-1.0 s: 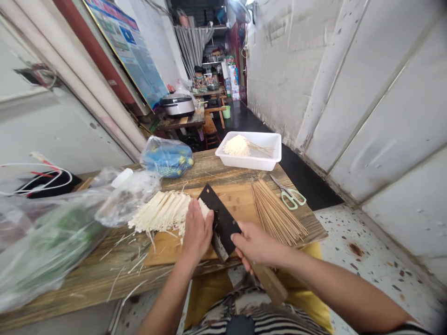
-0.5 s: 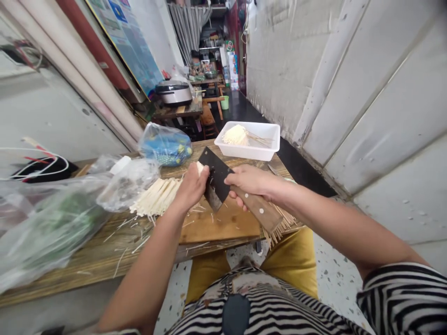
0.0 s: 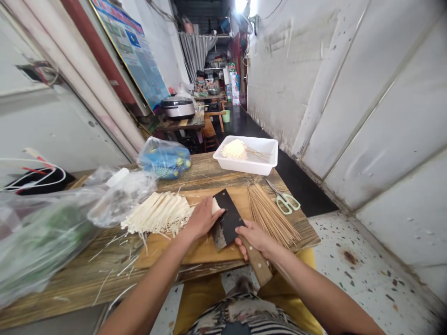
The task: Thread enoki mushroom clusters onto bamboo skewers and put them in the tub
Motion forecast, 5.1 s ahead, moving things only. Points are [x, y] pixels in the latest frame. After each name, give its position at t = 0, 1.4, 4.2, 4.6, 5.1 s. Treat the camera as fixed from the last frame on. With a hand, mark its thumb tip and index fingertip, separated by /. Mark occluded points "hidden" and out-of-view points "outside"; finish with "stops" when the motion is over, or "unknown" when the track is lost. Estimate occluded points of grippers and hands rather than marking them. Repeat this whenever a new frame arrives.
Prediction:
cleaver with black blade and wooden handle: [234, 228] [235, 227] [203, 186] stops
enoki mushroom cluster: hidden [198, 221] [186, 263] [184, 269] [197, 270]
single bamboo skewer: hidden hidden hidden [235, 259] [252, 265]
right hand: [234, 230]/[236, 230] [236, 232]/[238, 233] [276, 213]/[279, 210] [260, 268]/[241, 259] [242, 266]/[230, 256]

